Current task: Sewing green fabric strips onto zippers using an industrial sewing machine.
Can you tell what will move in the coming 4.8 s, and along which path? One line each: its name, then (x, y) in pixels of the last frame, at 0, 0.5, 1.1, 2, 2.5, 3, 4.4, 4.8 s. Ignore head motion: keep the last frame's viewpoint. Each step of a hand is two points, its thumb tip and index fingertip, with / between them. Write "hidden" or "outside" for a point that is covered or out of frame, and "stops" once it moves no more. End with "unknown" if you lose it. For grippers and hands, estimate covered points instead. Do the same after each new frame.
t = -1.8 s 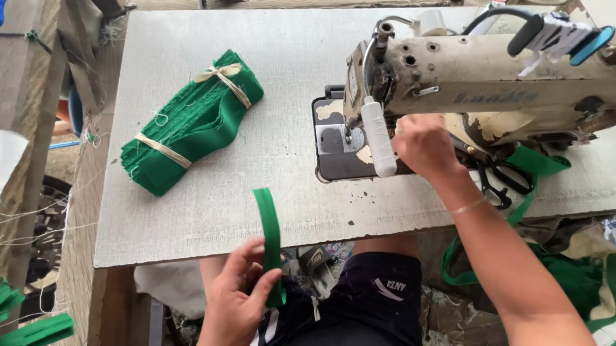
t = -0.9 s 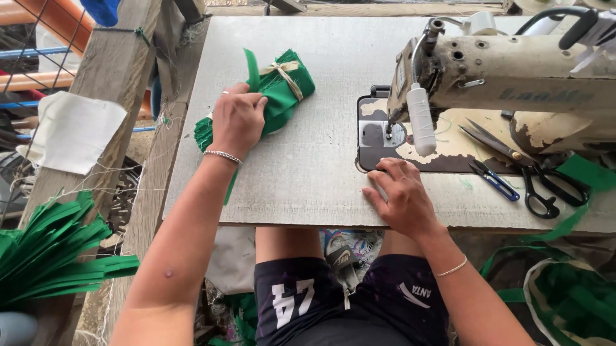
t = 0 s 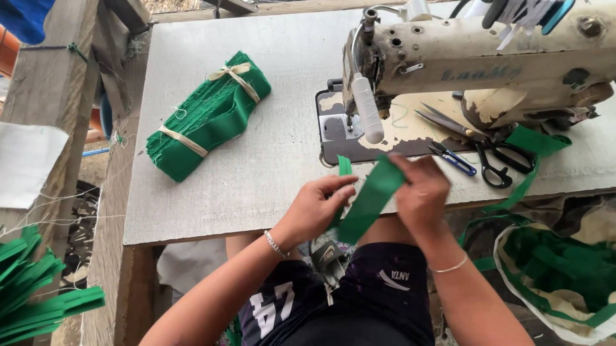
green zipper: (343, 197) (343, 188) (304, 191) (352, 185) (383, 225) (368, 217) (351, 191) (352, 189)
green fabric strip: (370, 200) (418, 186) (347, 180) (344, 170) (349, 176) stops
left hand: (353, 188)/(360, 180) (348, 177)/(344, 154) (301, 178)/(293, 147) (354, 196)/(361, 174) (352, 192)/(343, 172) (349, 192)/(342, 166) (351, 178)/(347, 154) (353, 182)/(350, 158)
right hand: (396, 166)/(389, 159) (409, 183)/(417, 160) (346, 184)/(344, 151) (364, 221)/(363, 213) (379, 211)/(370, 207) (367, 213)/(356, 206) (359, 194)/(358, 177) (361, 200)/(358, 180)

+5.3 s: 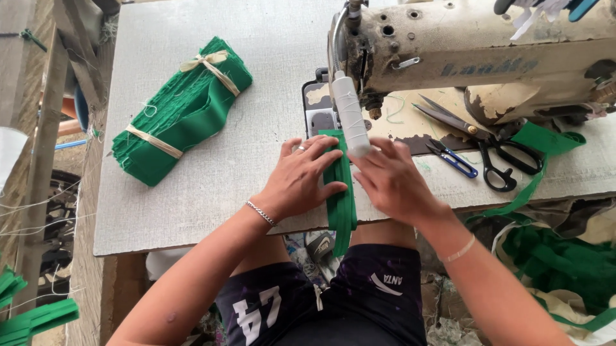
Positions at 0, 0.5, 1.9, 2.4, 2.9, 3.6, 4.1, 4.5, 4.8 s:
green zipper: (344, 190) (343, 189) (350, 187) (350, 188) (350, 192) (353, 207) (349, 207) (351, 200) (350, 198)
left hand: (344, 187)/(341, 154) (343, 173)/(340, 140) (348, 166)/(341, 136) (349, 172)/(343, 141) (348, 172)/(338, 139) (365, 239)/(363, 241) (361, 249)/(358, 243) (364, 252)/(362, 250) (340, 209)/(334, 195)
right hand: (354, 173)/(348, 160) (350, 156)/(354, 145) (414, 125)/(405, 136) (527, 125)/(527, 119) (346, 249)/(362, 250) (365, 284)/(362, 290) (375, 250)/(377, 239) (357, 250)/(357, 242) (363, 249)/(356, 244)

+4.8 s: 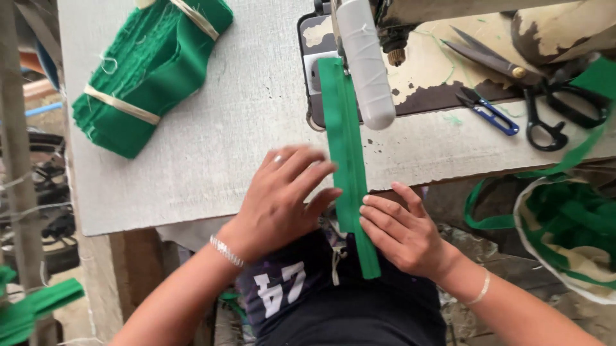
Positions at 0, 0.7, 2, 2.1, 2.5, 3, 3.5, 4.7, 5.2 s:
green zipper: (354, 170) (358, 194) (320, 27) (316, 13) (333, 30) (334, 22) (333, 20) (333, 23) (334, 54)
green fabric strip: (338, 146) (348, 194) hidden hidden (318, 2) (320, 5) (319, 3) (319, 7) (320, 20)
left hand: (342, 187)/(334, 170) (337, 173)/(340, 160) (334, 109)/(344, 103) (345, 101)/(351, 94) (346, 100)/(331, 74) (340, 78)/(339, 85) (337, 74)/(338, 84) (337, 76)/(341, 79) (342, 90)/(348, 96)
right hand: (370, 231)/(361, 223) (366, 204)/(366, 204) (356, 105)/(360, 107) (359, 102)/(361, 104) (367, 86)/(363, 85) (366, 83)/(362, 80) (359, 78)/(357, 89) (369, 81)/(361, 79) (362, 98)/(362, 102)

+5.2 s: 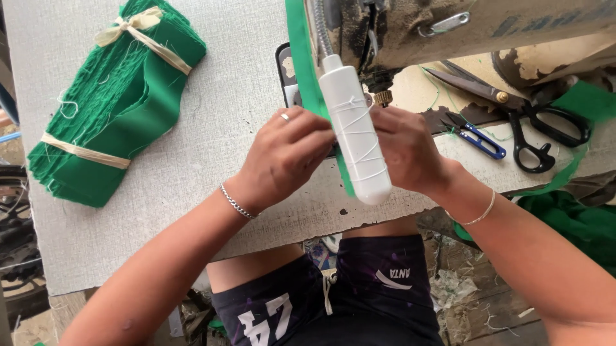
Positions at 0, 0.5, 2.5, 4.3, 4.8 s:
green zipper: (321, 96) (326, 105) (322, 80) (262, 100) (275, 105)
green fabric strip: (304, 62) (306, 79) (305, 66) (235, 84) (241, 88)
left hand: (332, 133)/(338, 139) (323, 161)/(326, 164) (309, 134)/(328, 129) (324, 139)/(322, 114) (328, 143)/(324, 137)
right hand: (353, 138)/(353, 141) (352, 159)/(356, 161) (348, 125)/(371, 121) unknown

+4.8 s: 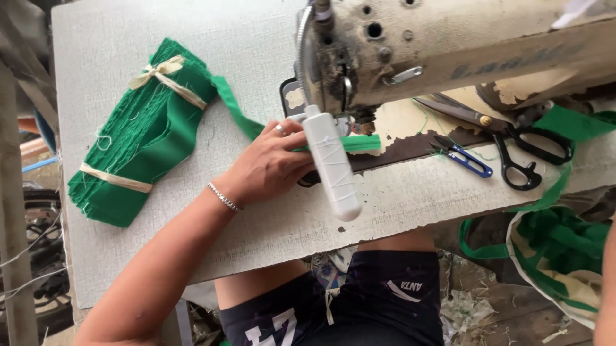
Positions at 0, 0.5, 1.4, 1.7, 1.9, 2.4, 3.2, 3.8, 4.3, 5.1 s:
green zipper: (274, 136) (268, 236) (147, 297) (170, 294) (229, 291) (259, 252) stops
green fabric strip: (245, 123) (215, 221) (85, 321) outside (216, 336) (252, 295) stops
green fabric strip: hidden hidden hidden hidden hidden hidden (163, 140) (156, 144) (353, 291) (338, 268)
blue thread snips: (464, 157) (464, 157) (296, 220) (399, 146) (457, 138) stops
left hand: (321, 168)/(318, 163) (280, 239)/(287, 236) (253, 261)/(265, 250) (254, 255)/(242, 232) (270, 222)/(269, 220) (293, 196)/(281, 158) (166, 146)/(156, 149) (122, 138)/(121, 113) (329, 314)/(327, 273) (323, 279)/(324, 270)

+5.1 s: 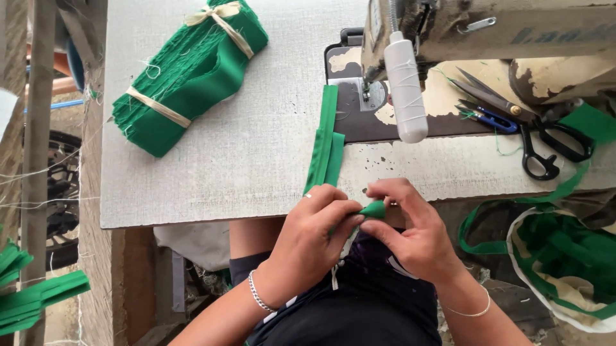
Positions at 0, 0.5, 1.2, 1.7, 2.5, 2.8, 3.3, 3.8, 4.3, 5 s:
green zipper: (320, 159) (320, 159) (320, 159) (320, 159) (320, 159) (320, 159) (318, 171) (366, 178) (394, 202) (382, 196)
green fabric strip: (333, 171) (333, 171) (333, 171) (333, 171) (333, 171) (333, 171) (328, 189) (392, 200) (425, 239) (390, 228)
green fabric strip: (371, 210) (365, 209) (363, 207) (359, 204) (358, 205) (355, 206) (356, 211) (409, 190) (414, 213) (349, 191)
left hand: (359, 215)/(360, 208) (356, 211)/(356, 211) (359, 210)/(361, 205) (350, 205)/(351, 207) (351, 199)/(355, 206) (350, 200)/(353, 208) (328, 137)/(321, 127) (352, 180)/(341, 172) (380, 206)/(376, 197) (371, 195)/(358, 198)
right hand: (367, 224)/(372, 192) (366, 215)/(361, 208) (366, 212)/(363, 210) (364, 209)/(364, 208) (382, 187)/(364, 203) (364, 208)/(358, 206) (366, 207)/(361, 213) (427, 185)/(429, 203) (389, 186)/(384, 189) (372, 211)/(368, 198)

